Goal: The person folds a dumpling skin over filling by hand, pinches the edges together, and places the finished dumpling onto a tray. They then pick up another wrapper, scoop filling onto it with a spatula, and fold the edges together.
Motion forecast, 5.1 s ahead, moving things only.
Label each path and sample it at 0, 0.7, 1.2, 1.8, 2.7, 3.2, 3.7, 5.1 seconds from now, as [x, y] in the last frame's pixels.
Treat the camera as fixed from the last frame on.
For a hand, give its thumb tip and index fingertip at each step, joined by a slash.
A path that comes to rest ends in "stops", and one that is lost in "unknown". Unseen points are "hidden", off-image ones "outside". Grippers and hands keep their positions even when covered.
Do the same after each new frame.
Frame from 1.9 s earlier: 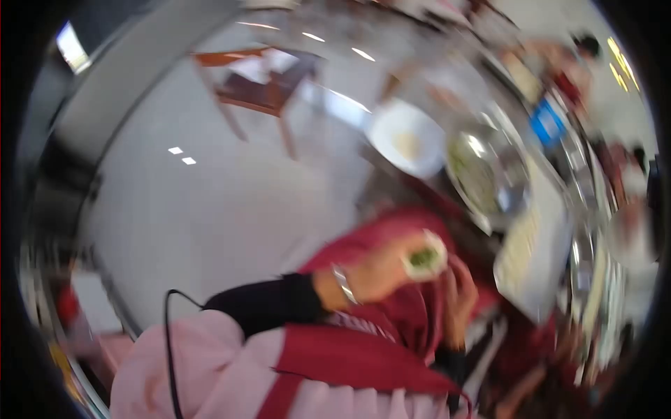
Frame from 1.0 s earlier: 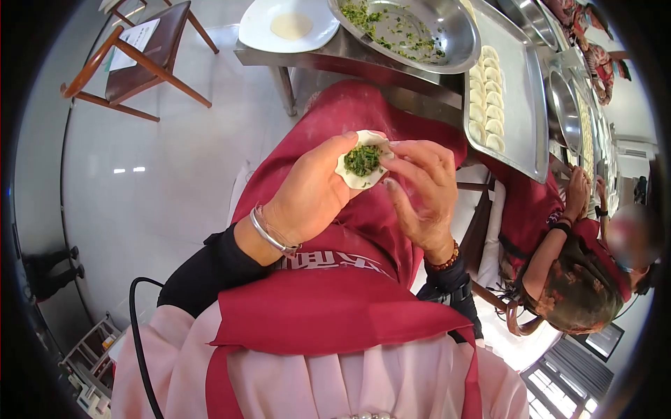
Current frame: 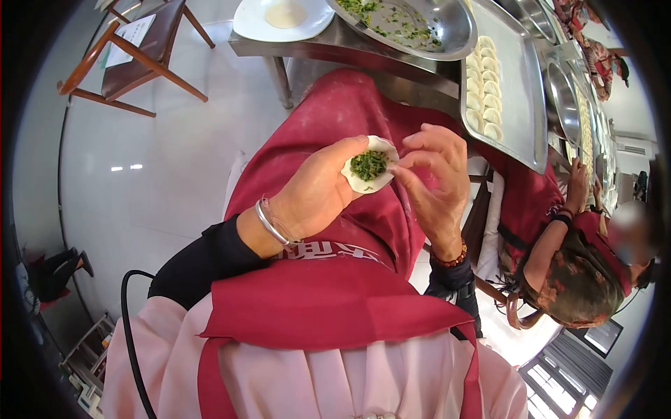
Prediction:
dumpling with green filling: [369, 164] [366, 163] [363, 162] [367, 143] [366, 167] [375, 168] [379, 173] [376, 169]
left hand: [358, 138]/[388, 146] [376, 149]/[400, 154] [383, 171]/[390, 153] [376, 154]/[382, 125] [373, 183]/[383, 148] [378, 180]/[387, 142] [384, 186]/[398, 147] [384, 181]/[395, 149]
right hand: [395, 168]/[408, 162] [376, 171]/[378, 162] [380, 158]/[377, 149] [382, 163]/[389, 136] [377, 168]/[395, 157] [385, 176]/[398, 165] [389, 171]/[406, 159] [383, 176]/[403, 169]

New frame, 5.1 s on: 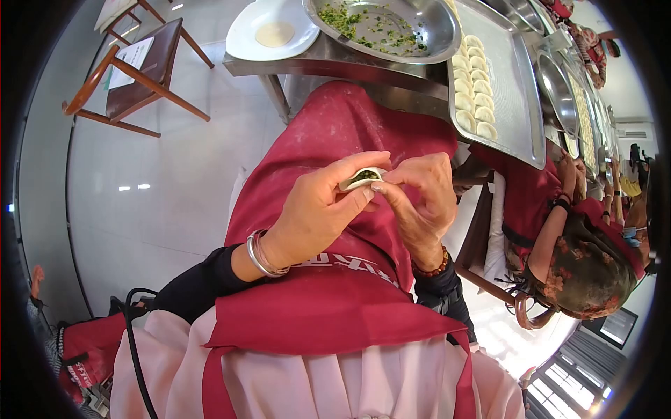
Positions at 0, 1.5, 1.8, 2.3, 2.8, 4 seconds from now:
dumpling with green filling: [363, 178] [362, 187] [364, 181] [365, 192] [368, 184] [367, 190]
left hand: [371, 190]/[381, 157] [369, 203]/[376, 154] [371, 192]/[377, 158] [367, 202]/[381, 161] [371, 192]/[382, 166] [355, 200]/[377, 158]
right hand: [370, 185]/[388, 176] [372, 198]/[381, 191] [375, 190]/[388, 174] [368, 195]/[382, 184] [371, 190]/[385, 177] [358, 192]/[368, 181]

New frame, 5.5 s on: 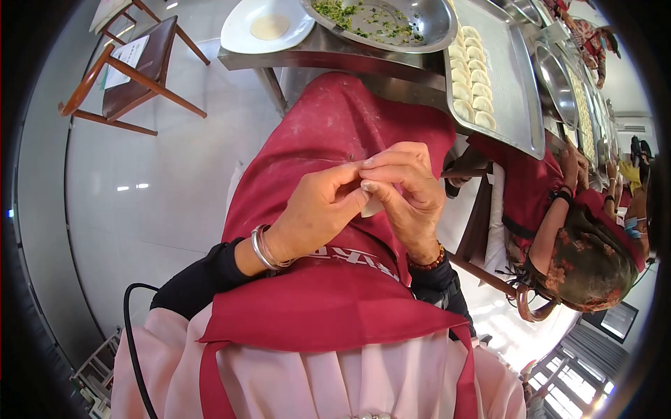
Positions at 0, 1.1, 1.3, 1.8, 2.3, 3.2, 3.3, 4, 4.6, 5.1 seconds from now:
dumpling with green filling: [370, 201] [369, 178] [357, 185] [367, 182] [357, 176] [361, 149] [361, 150] [356, 146] [359, 150] [351, 164]
left hand: [365, 191]/[375, 170] [366, 188]/[371, 165] [365, 190]/[367, 167] [367, 188]/[375, 171] [359, 185]/[378, 166] [360, 148]/[377, 141] [361, 149]/[378, 144] [351, 140]/[370, 138] [358, 148]/[374, 146] [363, 167]/[371, 159]
right hand: [362, 188]/[365, 174] [361, 179]/[360, 164] [359, 188]/[353, 167] [363, 179]/[362, 159] [354, 177]/[355, 154] [364, 144]/[363, 128] [364, 148]/[364, 130] [353, 147]/[360, 120] [356, 150]/[360, 128] [357, 164]/[358, 155]

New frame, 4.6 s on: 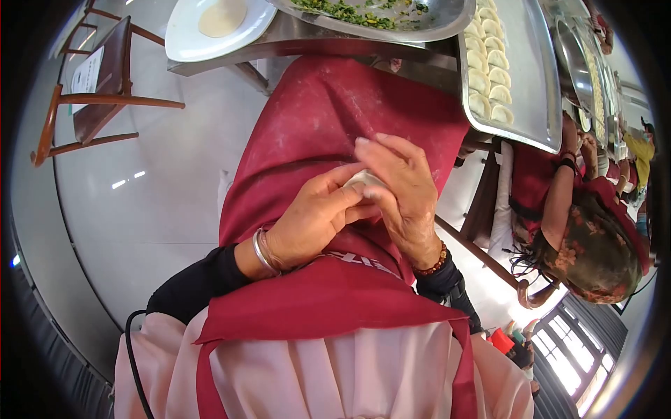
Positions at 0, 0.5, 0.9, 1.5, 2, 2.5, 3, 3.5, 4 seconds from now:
dumpling with green filling: [364, 181] [356, 194] [355, 194] [376, 199] [550, 111] outside outside outside outside
left hand: [363, 181]/[383, 169] [370, 200]/[379, 184] [364, 198]/[373, 180] [368, 201]/[371, 195] [361, 169]/[374, 164] [365, 140]/[376, 135] [366, 127]/[378, 122] [337, 89]/[357, 75] unknown
right hand: [361, 183]/[364, 154] [363, 194]/[364, 183] [362, 197]/[363, 183] [369, 199]/[363, 165] [496, 112]/[488, 97] outside outside outside [506, 17]/[500, 1]

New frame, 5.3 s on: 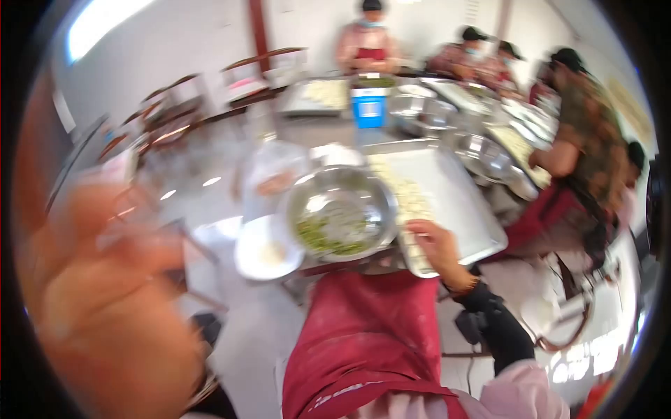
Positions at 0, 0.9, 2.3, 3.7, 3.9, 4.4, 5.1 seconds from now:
round dumpling wrapper: [273, 253] [273, 253] [273, 253] [277, 236] [277, 237] [300, 238] [304, 238]
flat metal spatula: hidden hidden hidden [338, 223] [340, 222] [343, 208] [341, 215]
right hand: [413, 237]/[408, 227] [397, 257]/[392, 251] [316, 220]/[314, 217] [347, 205]/[340, 213] [350, 204]/[343, 211] [360, 189]/[350, 196] [338, 246]/[330, 232]

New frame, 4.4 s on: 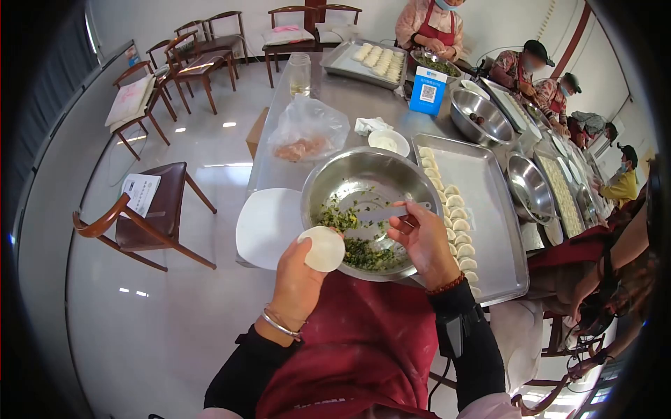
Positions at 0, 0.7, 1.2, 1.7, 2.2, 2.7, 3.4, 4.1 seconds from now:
round dumpling wrapper: [322, 248] [326, 250] [309, 248] [310, 253] [324, 263] [341, 284] [346, 299] [352, 312]
flat metal spatula: [382, 215] [373, 218] [368, 220] [376, 220] [347, 288] [378, 276] [387, 284] [386, 297]
left hand: [307, 239]/[327, 229] [309, 240]/[330, 231] [293, 237]/[310, 228] [294, 242]/[312, 233] [306, 251]/[327, 241] [321, 270]/[346, 262] [325, 284]/[351, 277] [335, 300]/[359, 292]
right hand: [413, 202]/[397, 205] [373, 285]/[370, 268] [384, 209]/[374, 213] [403, 212]/[388, 215] [360, 313]/[349, 300] [412, 262]/[396, 264] [423, 269]/[408, 271] [416, 281]/[402, 284]

